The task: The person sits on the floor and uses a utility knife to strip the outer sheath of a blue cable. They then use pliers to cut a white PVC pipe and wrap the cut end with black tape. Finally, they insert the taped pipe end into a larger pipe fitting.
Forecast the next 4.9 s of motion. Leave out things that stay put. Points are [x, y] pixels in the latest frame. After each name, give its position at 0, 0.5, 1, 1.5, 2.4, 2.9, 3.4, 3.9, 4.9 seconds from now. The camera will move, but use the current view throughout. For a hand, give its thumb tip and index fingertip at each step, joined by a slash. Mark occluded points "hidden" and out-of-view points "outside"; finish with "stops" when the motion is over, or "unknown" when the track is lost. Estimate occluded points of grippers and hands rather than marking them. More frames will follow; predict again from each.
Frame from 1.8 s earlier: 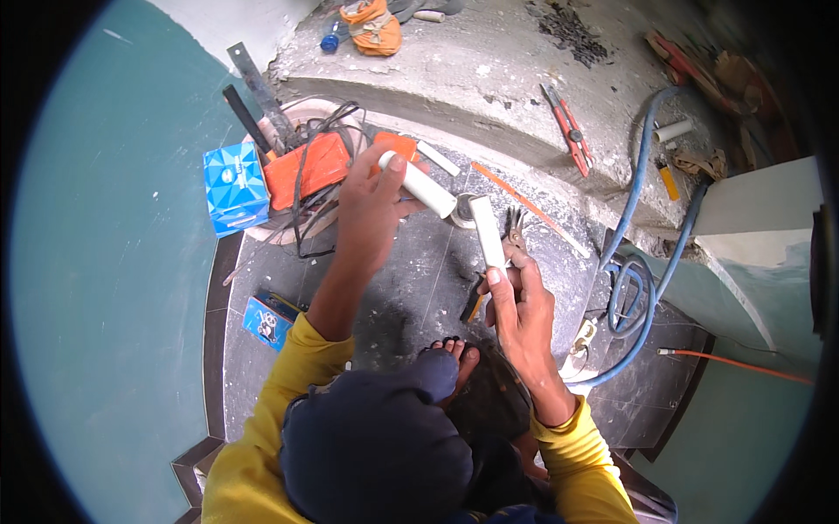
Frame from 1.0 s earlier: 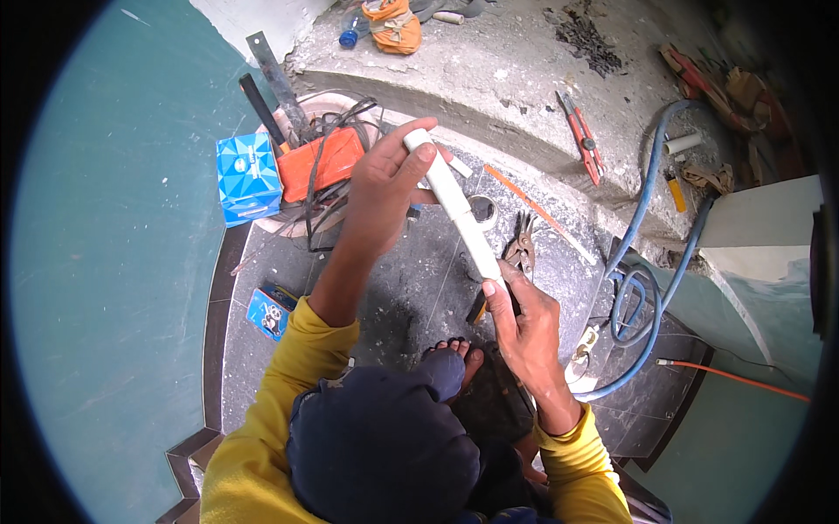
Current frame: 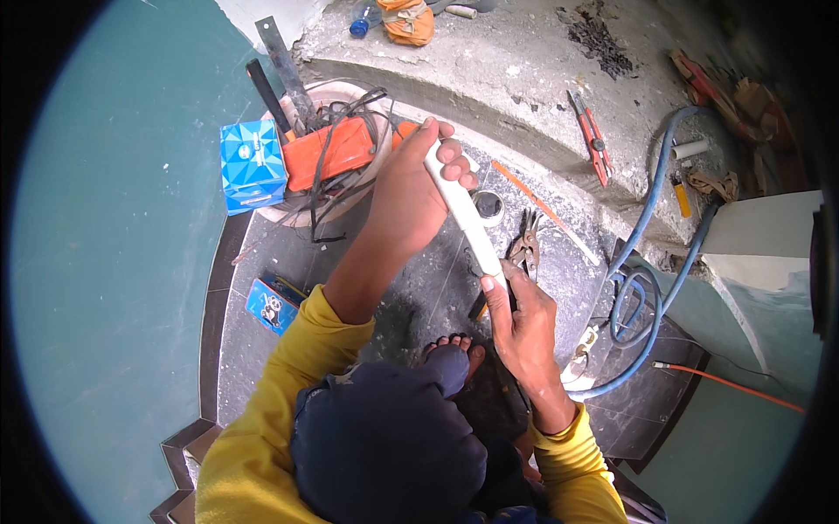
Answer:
white PVC pipe fitting: [452, 190] [465, 204] [467, 208] [465, 206] [462, 221] [463, 212] [470, 205] [471, 196] [480, 204]
left hand: [432, 123]/[442, 135] [447, 135]/[454, 147] [450, 139]/[455, 153] [454, 131]/[463, 138] [454, 151]/[472, 130] [454, 147]/[478, 139] [453, 140]/[485, 137] [461, 158]/[476, 144] [482, 172]/[480, 162]
right hand: [488, 282]/[495, 268] [492, 279]/[498, 266] [493, 280]/[496, 268] [494, 277]/[499, 265] [487, 275]/[490, 275] [480, 280]/[481, 270] [484, 276]/[482, 268] [476, 291]/[490, 251] [480, 282]/[503, 238]

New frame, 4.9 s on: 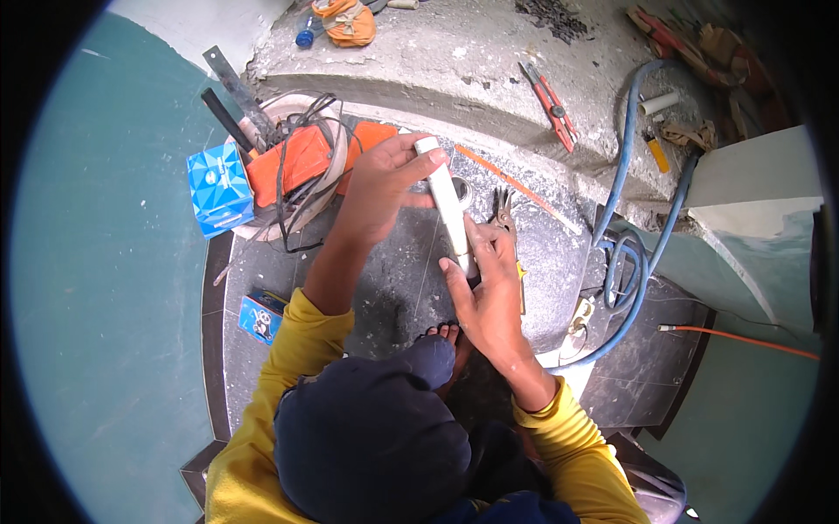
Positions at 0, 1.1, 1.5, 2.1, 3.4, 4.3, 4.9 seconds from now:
white PVC pipe fitting: [442, 186] [438, 185] [436, 187] [437, 187] [435, 193] [422, 180] [423, 179]
left hand: [437, 154]/[437, 145] [430, 147]/[434, 136] [421, 154]/[440, 134] [433, 154]/[431, 141] [422, 156]/[445, 143] [405, 150]/[422, 137] [411, 145]/[422, 139]
right hand: [452, 264]/[467, 216] [439, 266]/[465, 219] [436, 263]/[440, 229] [431, 271]/[453, 228] [494, 193]/[434, 225] [436, 254]/[445, 215] [412, 274]/[439, 216]

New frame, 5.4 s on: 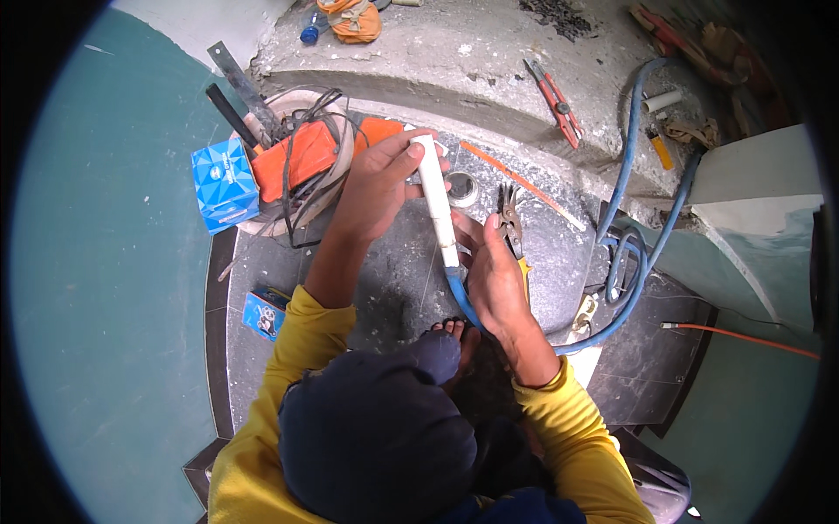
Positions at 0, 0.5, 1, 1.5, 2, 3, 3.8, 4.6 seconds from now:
white PVC pipe fitting: [433, 181] [434, 183] [432, 188] [434, 187] [431, 182] [424, 179] [417, 159] [749, 72]
blue hose with white end: [644, 269] [642, 268] [639, 267] [638, 266] [642, 265] [641, 268] [658, 289] [697, 288]
left hand: [419, 146]/[434, 138] [426, 146]/[431, 140] [422, 150]/[439, 141] [422, 155]/[442, 144] [420, 149]/[430, 140] [415, 144]/[423, 142] [385, 127]/[397, 116] [437, 115]/[448, 106]
right hand: [493, 218]/[447, 218] [423, 268]/[447, 218] [503, 207]/[455, 218] [512, 192]/[451, 215] [475, 233]/[450, 215] [435, 262]/[437, 217] [470, 333]/[488, 270] [646, 179]/[695, 175]

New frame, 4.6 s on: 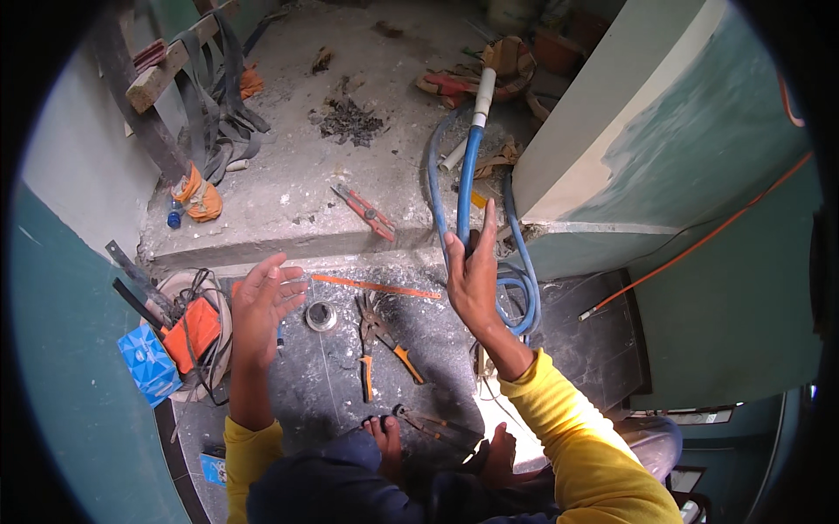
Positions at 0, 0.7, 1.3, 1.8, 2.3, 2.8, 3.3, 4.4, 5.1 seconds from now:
white PVC pipe fitting: [486, 86] [461, 119] [439, 130] stops
blue hose with white end: [530, 288] [522, 280] [435, 300] stops
small metal can with dark cap: [320, 316] [320, 316] [320, 316] [329, 319] [332, 323] [335, 322] [338, 326] [343, 333] [346, 332]
left hand: [274, 269]/[283, 256] [263, 297]/[273, 287] [313, 333]/[294, 305] [344, 329]/[323, 300] [356, 345]/[332, 300] [353, 340]/[328, 297] [356, 344]/[337, 298] [363, 349]/[343, 304] [364, 348]/[347, 304]
right hand: [450, 234]/[494, 201] [442, 189]/[472, 158] [344, 312]/[340, 277] [340, 326]/[329, 274] [348, 334]/[352, 262] [366, 332]/[367, 283] [367, 336]/[361, 261] [366, 339]/[359, 273] [368, 340]/[367, 284]

